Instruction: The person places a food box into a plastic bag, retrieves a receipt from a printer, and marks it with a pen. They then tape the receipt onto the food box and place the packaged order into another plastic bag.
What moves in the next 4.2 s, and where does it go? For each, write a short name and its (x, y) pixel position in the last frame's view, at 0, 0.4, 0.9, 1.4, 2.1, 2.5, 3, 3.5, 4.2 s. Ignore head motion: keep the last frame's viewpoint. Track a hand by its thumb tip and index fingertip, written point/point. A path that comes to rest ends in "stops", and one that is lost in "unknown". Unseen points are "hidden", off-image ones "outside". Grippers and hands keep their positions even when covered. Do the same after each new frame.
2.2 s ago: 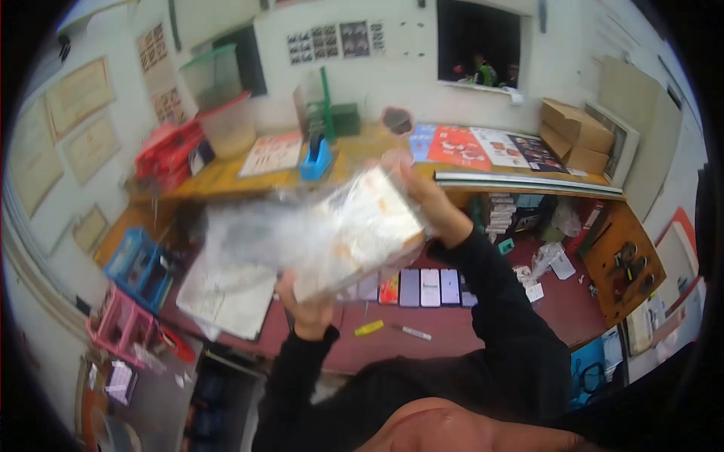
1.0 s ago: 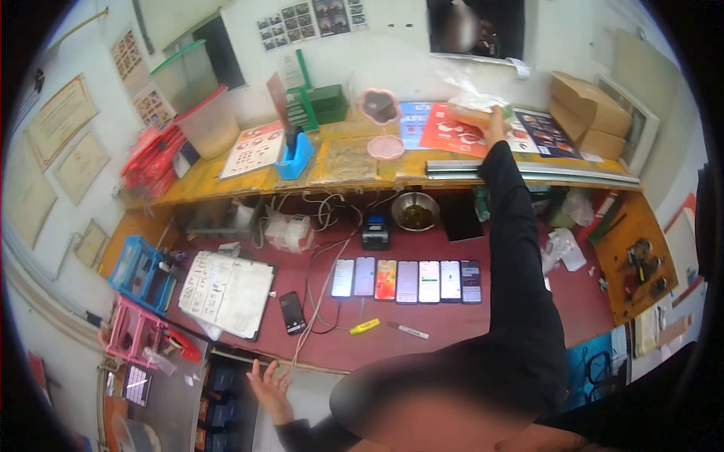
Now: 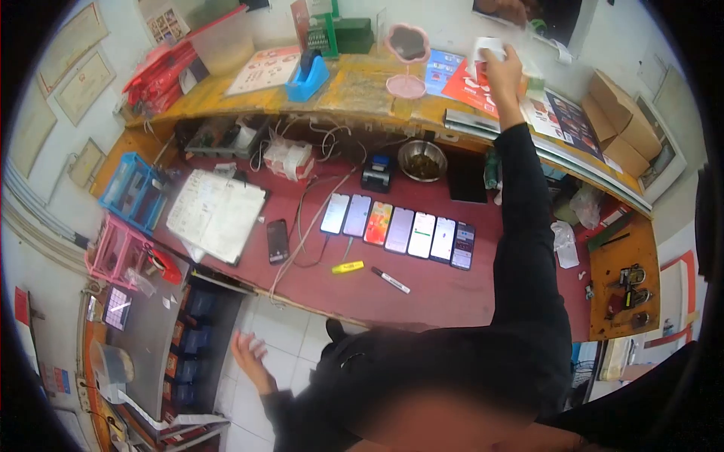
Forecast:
long white printed receipt: (485, 53) (320, 266) (256, 330) (145, 362) (207, 319) hidden hidden hidden hidden
left hand: (242, 340)/(239, 331) (341, 286)/(320, 247) (258, 349)/(252, 281) (137, 371)/(128, 338) (203, 361)/(196, 355) (212, 395)/(213, 397) (262, 422)/(269, 423) (251, 450)/(255, 451) outside
right hand: (483, 52)/(493, 44) (322, 262)/(308, 244) (313, 327)/(309, 316) (181, 380)/(179, 374) (214, 317)/(214, 315) (214, 271)/(213, 261) (217, 334)/(222, 334) (173, 428)/(175, 428) outside

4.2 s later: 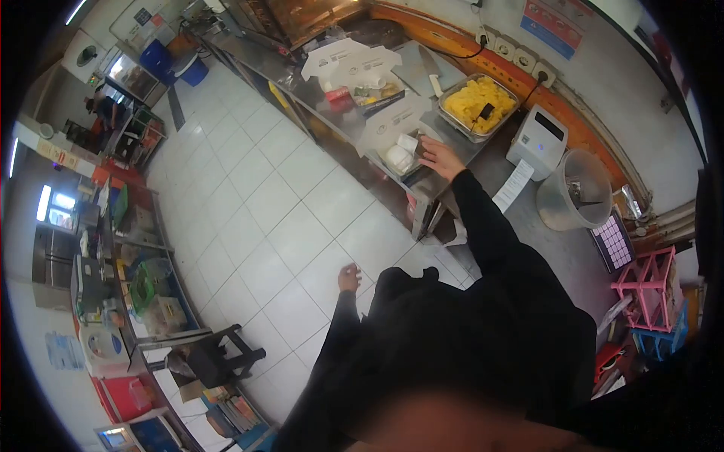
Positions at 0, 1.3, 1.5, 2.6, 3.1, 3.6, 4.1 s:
white receipt with yellow highlights: (407, 144) (602, 386) (607, 408) (632, 302) (603, 291) (615, 292) (613, 294)
orange and blue Mang Katsu food box: (400, 156) (515, 252) (537, 280) hidden (583, 290) stops
left hand: (354, 264)/(354, 264) (488, 261)/(491, 243) (523, 284)/(523, 273) (636, 297)/(636, 297) (604, 283)/(606, 280) (616, 278)/(620, 282) (613, 280)/(621, 275)
right hand: (425, 144)/(420, 139) (574, 399)/(614, 385) (583, 417)/(617, 406) (631, 323)/(647, 304) (631, 327)/(637, 325) (629, 337)/(631, 340) (642, 333)/(643, 333)

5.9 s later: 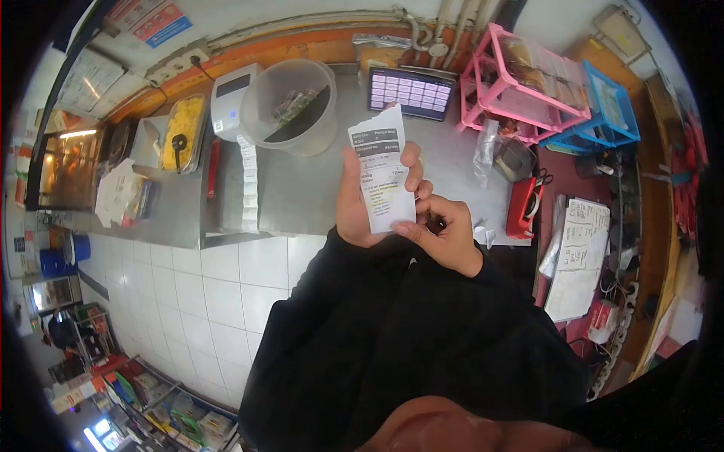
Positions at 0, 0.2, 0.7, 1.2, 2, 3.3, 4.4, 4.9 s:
white receipt with yellow highlights: (384, 171) (410, 166) (450, 154) (370, 192) (379, 178) (430, 172) (439, 172) (503, 184)
black pen: (436, 225) (452, 225) (503, 172) (485, 162) (459, 150) (518, 195) (511, 220) (544, 226)
left hand: (338, 145)/(396, 111) (363, 136)/(426, 106) (397, 129)/(452, 128) (324, 184)/(346, 159) (329, 167)/(370, 135) (365, 152)/(418, 106) (387, 147)/(432, 109) (475, 154)/(513, 147)
right hand: (400, 228)/(409, 224) (418, 227)/(428, 223) (482, 172)/(486, 161) (521, 64)/(525, 61) (459, 128)/(437, 132) (471, 194)/(472, 175) (455, 215)/(459, 204) (506, 216)/(509, 208)

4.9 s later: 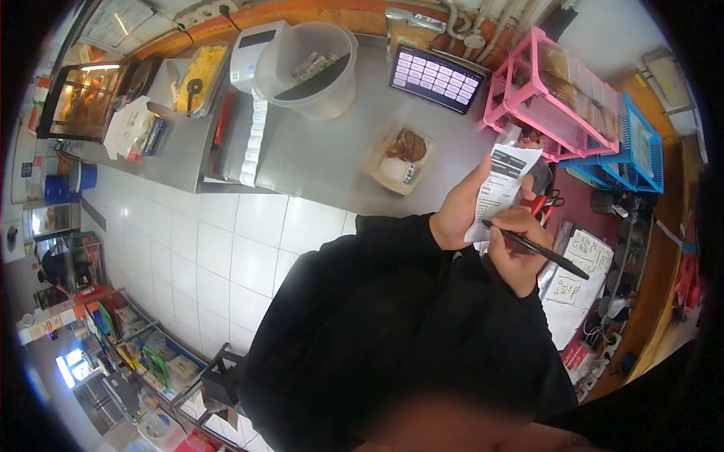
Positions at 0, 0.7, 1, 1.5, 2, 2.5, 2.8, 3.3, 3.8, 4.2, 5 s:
white receipt with yellow highlights: (500, 190) (528, 208) (513, 190) (504, 182) (458, 144) (475, 144) stops
orange and blue Mang Katsu food box: (402, 158) (402, 158) (402, 158) (402, 158) (409, 159) (397, 163) (400, 181) (399, 186) (406, 191) (404, 195) (411, 194)
black pen: (536, 250) (565, 218) (559, 219) hidden hidden hidden hidden hidden hidden hidden hidden
left hand: (476, 149)/(522, 153) (524, 171)/(561, 176) (515, 153)/(555, 164) (507, 150)/(546, 158) (417, 166)/(392, 152) (382, 190)/(366, 166) (360, 172)/(347, 156) (381, 191)/(374, 174) (377, 181)/(381, 186) (390, 188)/(375, 163) (402, 220)/(413, 190)
right hand: (498, 227)/(503, 219) (555, 210)/(556, 212) (552, 206)/(551, 206) (566, 197)/(571, 200) (466, 151)/(467, 146) (420, 146)/(425, 133) (436, 173)/(456, 160) (417, 189)/(428, 166) (437, 185)/(431, 186) (427, 184)/(441, 170) (413, 217)/(422, 185)

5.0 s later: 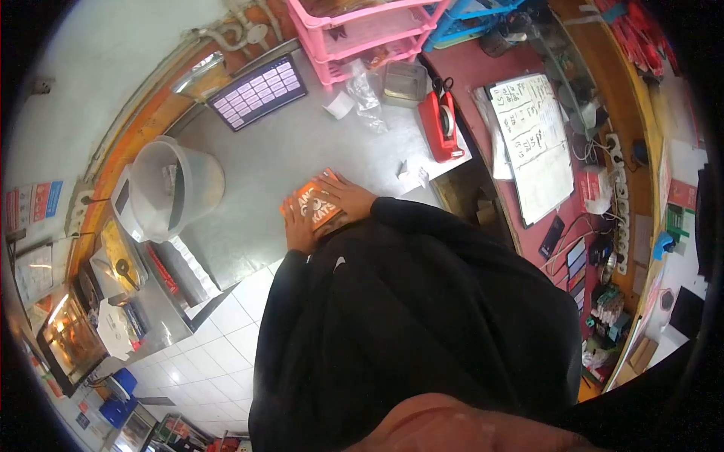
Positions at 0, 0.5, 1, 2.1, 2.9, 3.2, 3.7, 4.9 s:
white receipt with yellow highlights: (339, 106) (339, 106) (339, 106) (339, 106) (340, 162) (348, 158) (355, 152) (317, 158)
orange and blue Mang Katsu food box: (316, 205) (323, 186) (323, 182) (318, 196) (290, 219) stops
left hand: (329, 228)/(315, 199) (330, 208)/(303, 174) (331, 204)/(304, 169) (321, 204)/(324, 182) (333, 198)/(331, 173) (337, 219)/(307, 169) (331, 237)/(301, 172) (282, 253)/(245, 208)
right hand: (331, 221)/(313, 193) (470, 135)/(470, 129) (461, 169)/(464, 175) (333, 177)/(346, 179) (347, 155)/(336, 150) (458, 118)/(457, 113) (464, 151)/(466, 156) (453, 204)/(457, 206)

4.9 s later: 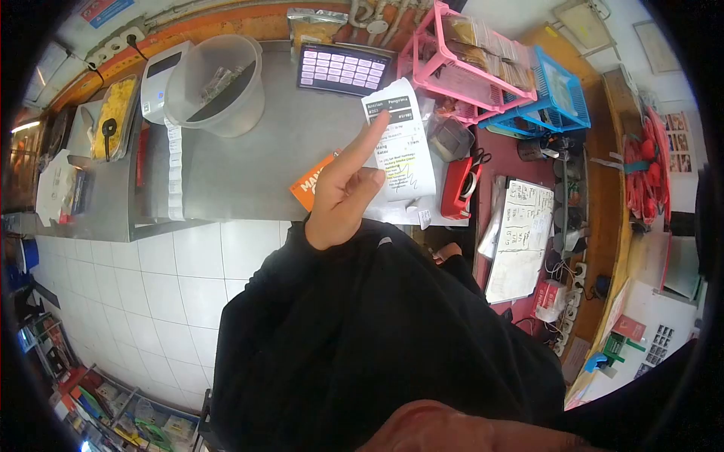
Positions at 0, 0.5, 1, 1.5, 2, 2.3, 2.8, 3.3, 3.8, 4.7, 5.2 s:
white receipt with yellow highlights: (400, 141) (323, 171) (317, 180) (318, 169) (329, 169) (313, 166) (306, 166) (308, 162) (313, 159) (281, 165) (315, 170)
orange and blue Mang Katsu food box: (318, 183) (318, 183) (318, 183) (318, 183) (327, 174) (320, 170) (315, 170) stops
left hand: (381, 177)/(381, 122) (319, 183)/(307, 165) (316, 193)/(300, 171) (311, 171)/(310, 157) (318, 178)/(325, 167) (304, 173)/(307, 161) (305, 170)/(306, 162) (293, 169)/(287, 164) (317, 167)/(304, 162) (291, 170)/(278, 168) (332, 187)/(320, 166)
right hand: (433, 256)/(436, 260) (433, 219)/(434, 222) (335, 157)/(339, 158) (353, 149)/(353, 153) (347, 121)/(341, 125) (334, 132)/(329, 138) stops

